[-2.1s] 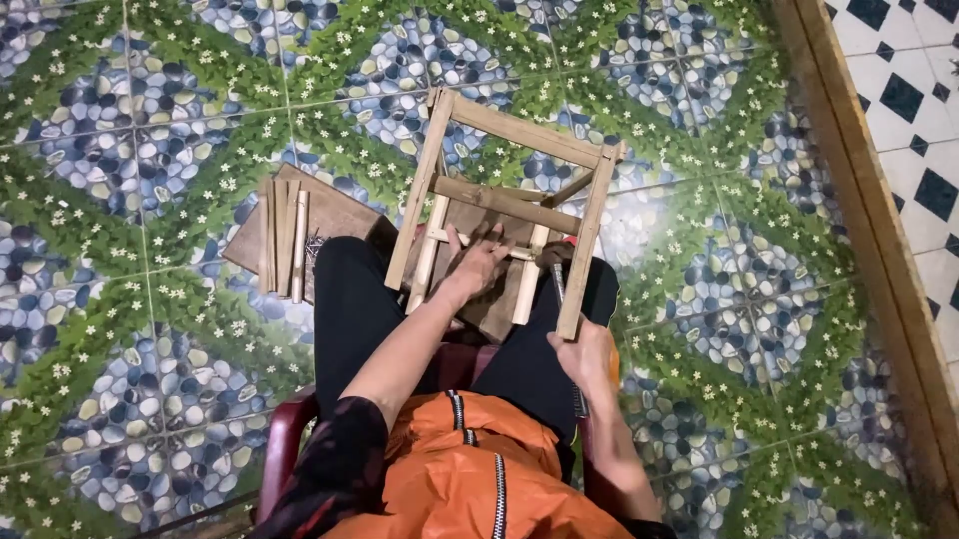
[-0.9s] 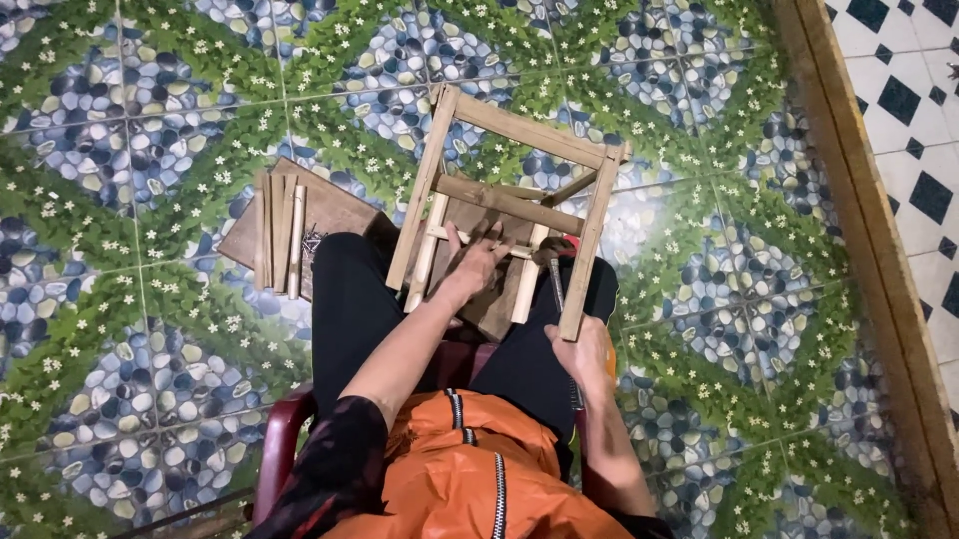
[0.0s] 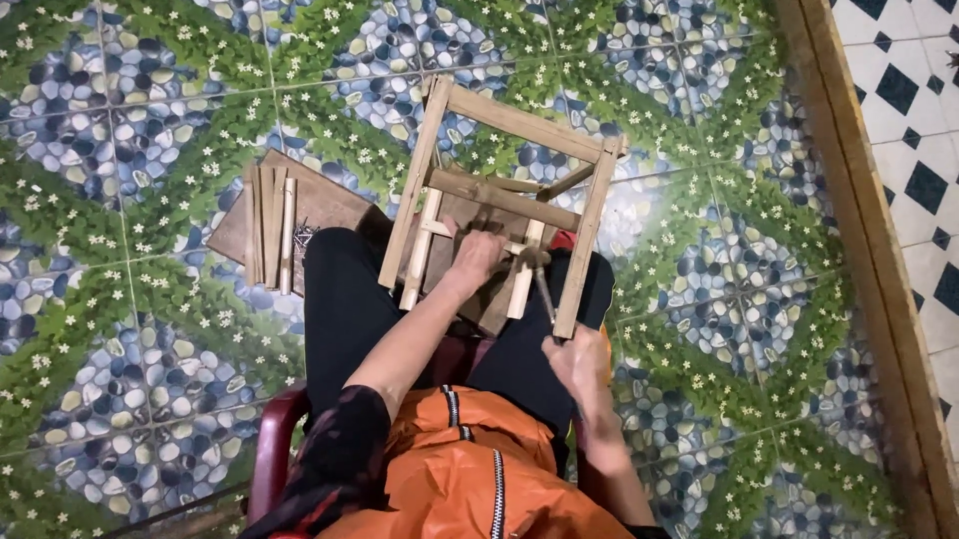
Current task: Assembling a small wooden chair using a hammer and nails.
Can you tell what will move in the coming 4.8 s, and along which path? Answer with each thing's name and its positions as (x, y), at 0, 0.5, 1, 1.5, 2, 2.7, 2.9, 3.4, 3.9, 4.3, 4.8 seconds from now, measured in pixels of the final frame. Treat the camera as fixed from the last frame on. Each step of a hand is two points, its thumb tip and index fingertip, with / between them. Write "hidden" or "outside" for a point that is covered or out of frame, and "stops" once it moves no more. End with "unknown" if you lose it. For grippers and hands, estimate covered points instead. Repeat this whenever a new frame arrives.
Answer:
claw hammer with black grip: (550, 310) (539, 317) (534, 327) (543, 311) (536, 316) (542, 325) (548, 320) (543, 310) (555, 316) (553, 321) (548, 310)
left hand: (499, 257)/(495, 258) (476, 230)/(495, 223) (450, 217)/(483, 210) (453, 216)/(484, 212) (451, 213)/(481, 209) (453, 221)/(480, 218) (455, 216)/(487, 212) (463, 212)/(481, 206) (504, 236)/(491, 197) (487, 224)/(467, 209) (504, 242)/(450, 217)
right hand: (549, 340)/(562, 344) (541, 338)/(544, 316) (550, 352)/(542, 330) (555, 331)/(555, 329) (552, 346)/(550, 343) (544, 349)/(545, 349) (542, 337)/(540, 332) (534, 321)/(535, 312) (546, 328)/(542, 343) (544, 338)/(541, 351) (539, 320)/(538, 334)

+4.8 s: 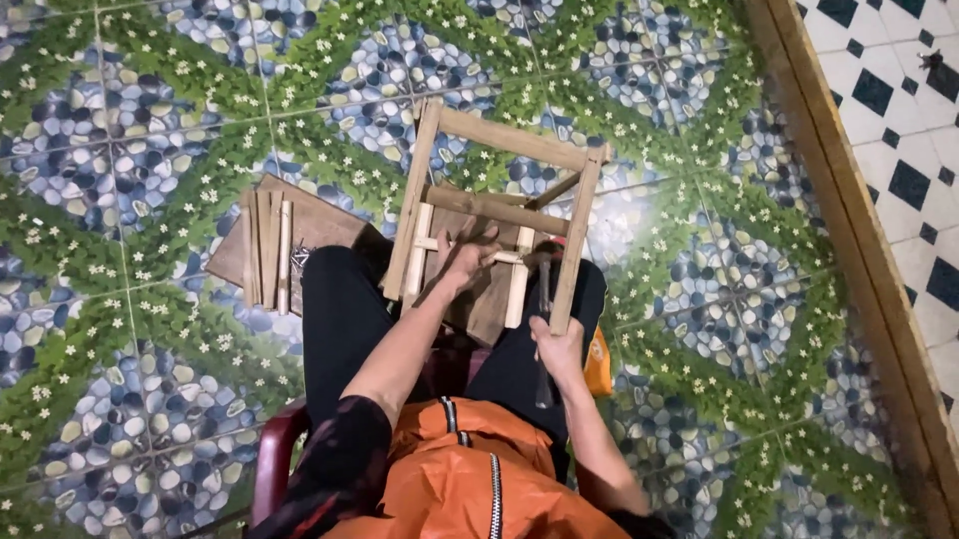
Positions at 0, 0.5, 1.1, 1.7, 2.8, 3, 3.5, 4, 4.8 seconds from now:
small wooden chair frame: (493, 211) (495, 207) (489, 208) (484, 207) (472, 204) stops
left hand: (499, 247)/(445, 225) (498, 245)/(479, 211) (494, 259)/(502, 249) (499, 257)/(506, 248) (475, 255)/(482, 249) (474, 256)/(479, 243) (503, 289)/(496, 280) (508, 288)/(500, 277) (510, 303)/(495, 254)
right hand: (535, 322)/(534, 336) (533, 310)/(531, 314) (539, 320)/(539, 321) (538, 327)/(537, 331) (547, 329)/(541, 331) (547, 329)/(542, 331) (546, 327)/(539, 323) stops

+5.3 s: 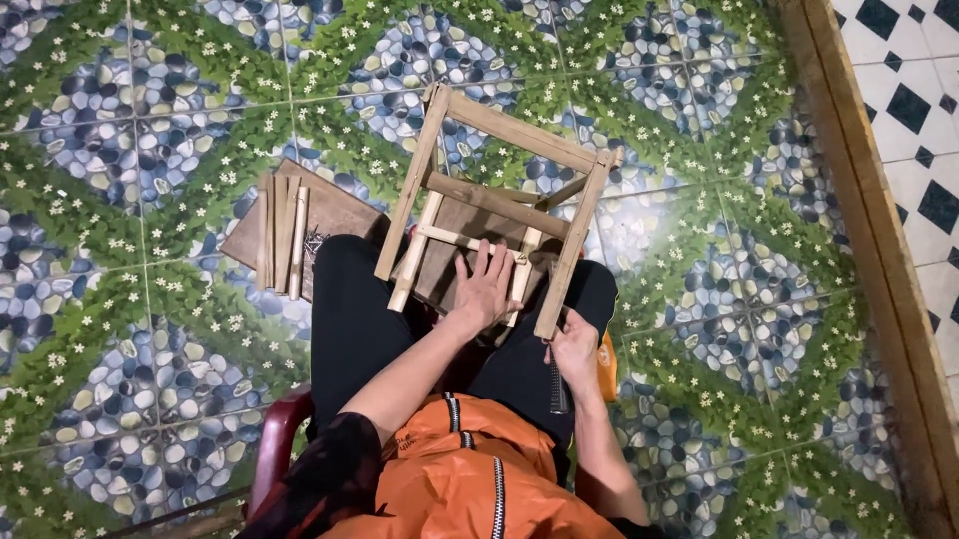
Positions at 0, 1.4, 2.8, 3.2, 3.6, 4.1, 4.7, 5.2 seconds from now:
left hand: (522, 305)/(509, 256) (523, 306)/(509, 258) (523, 306)/(507, 259) (523, 305)/(507, 260) (513, 293)/(505, 257) (519, 263)/(514, 255) (516, 266)/(513, 260) (499, 273)/(498, 256)

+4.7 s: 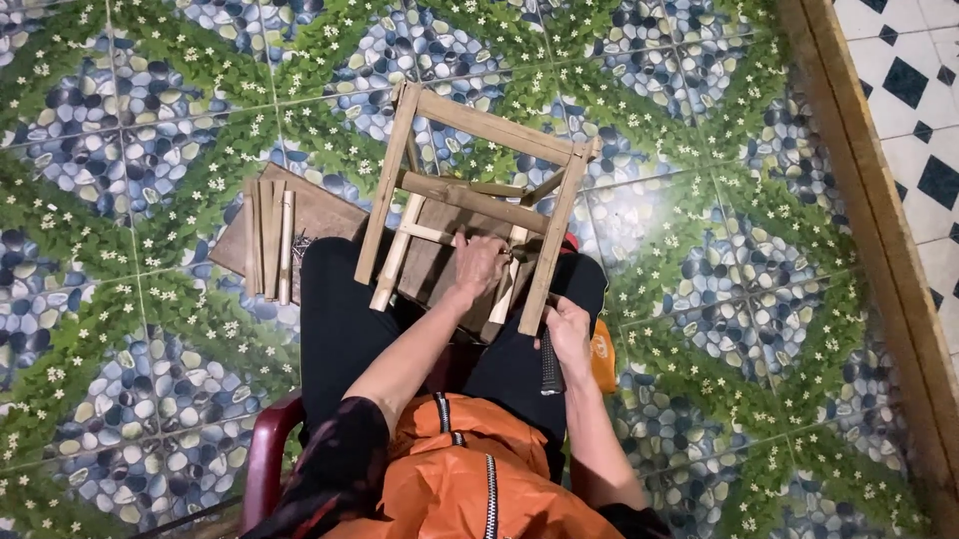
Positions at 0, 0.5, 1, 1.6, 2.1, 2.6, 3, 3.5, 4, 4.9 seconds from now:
claw hammer with black grip: (548, 322) (550, 323) (553, 322) (553, 318) (561, 307) (559, 317) (551, 326) stops
left hand: (508, 261)/(505, 256) (488, 270)/(487, 253) (494, 282)/(501, 248) (492, 269)/(501, 256) (503, 277)/(504, 257) (509, 273)/(510, 255) (510, 275)/(508, 256) (512, 274)/(511, 259) (511, 274)/(510, 266) (513, 265)/(511, 259)
right hand: (537, 308)/(531, 303) (545, 318)/(541, 315) (545, 319)/(542, 309) (548, 316)/(542, 306) (547, 304)/(550, 290) (552, 316)/(547, 302) (538, 316)/(538, 310) stops

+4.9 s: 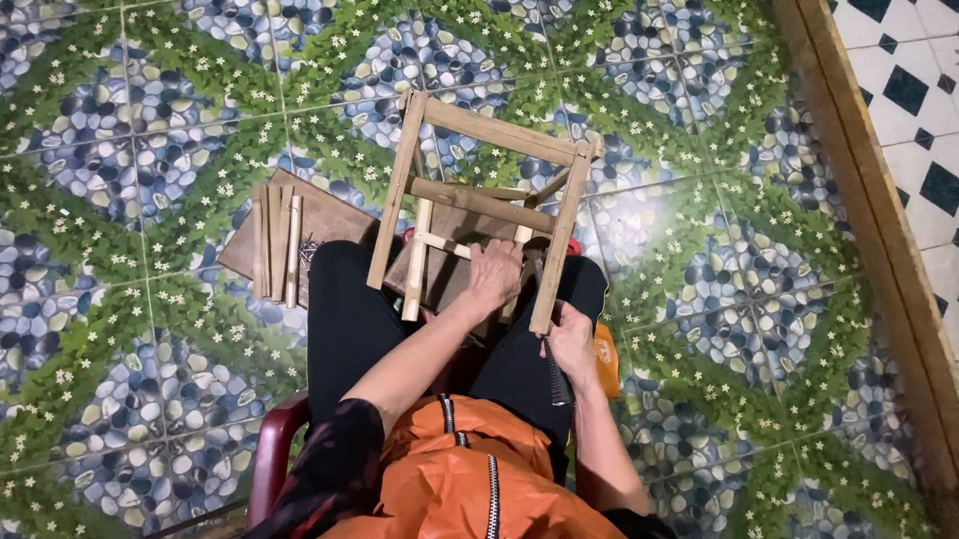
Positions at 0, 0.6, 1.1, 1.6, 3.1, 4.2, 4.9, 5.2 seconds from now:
small wooden chair frame: (481, 207) (482, 207) (471, 197) (470, 177) (452, 200) (462, 202) stops
claw hammer with black grip: (551, 329) (553, 329) (553, 311) (561, 312) (588, 304) (588, 349) (573, 349) (574, 350)
left hand: (515, 269)/(513, 263) (521, 312)/(506, 280) (499, 313)/(491, 266) (498, 306)/(494, 268) (473, 334)/(486, 272) (517, 320)/(519, 265) stops
right hand: (536, 315)/(538, 316) (541, 313)/(540, 307) (547, 316)/(549, 298) (554, 316)/(560, 298) (578, 323)/(589, 298) (585, 405)/(596, 357) (568, 400)/(577, 350) (569, 398)/(579, 346)

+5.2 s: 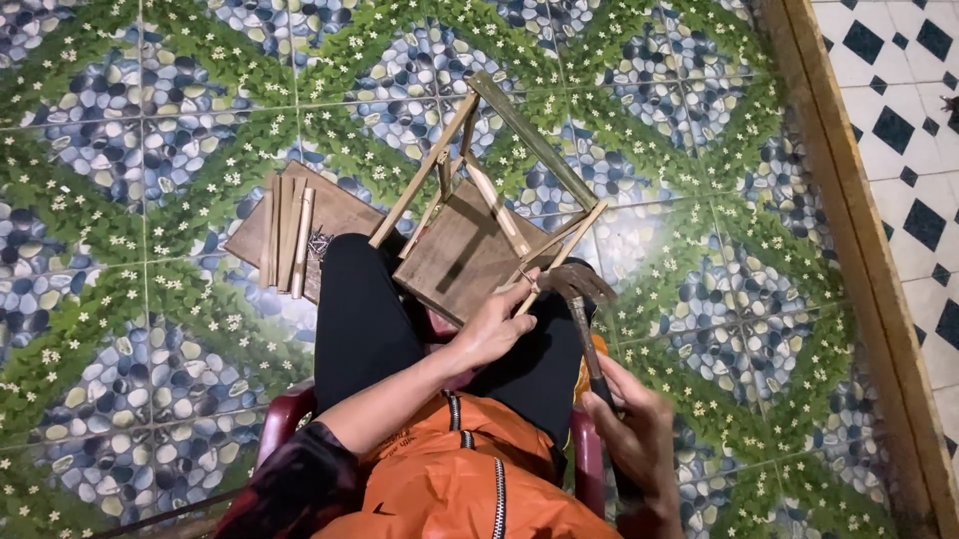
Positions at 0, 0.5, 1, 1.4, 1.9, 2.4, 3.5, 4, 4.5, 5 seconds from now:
small wooden chair frame: (485, 202) (483, 201) (458, 172) (445, 158) (451, 169) (466, 182) (494, 198) stops
claw hammer with black grip: (589, 347) (597, 340) (593, 339) (554, 324) (540, 332) (541, 334) (551, 337) (554, 339) (563, 328) (573, 293)
left hand: (533, 317)/(538, 269) (519, 318)/(534, 270) (483, 306)/(512, 263) (474, 287)/(493, 257) (493, 295)/(480, 254) (479, 301)/(478, 268) (421, 305)/(415, 260) (430, 305)/(412, 260) (478, 323)/(498, 292) (433, 301)/(409, 262)
right hand: (583, 392)/(593, 345) (587, 386)/(597, 341) (585, 378)/(594, 340) (550, 350)/(554, 322) (536, 340)/(539, 321) (537, 343)/(540, 325) (544, 344)/(550, 325) (548, 348)/(555, 328) (556, 337)/(574, 303) (547, 295)/(562, 286)

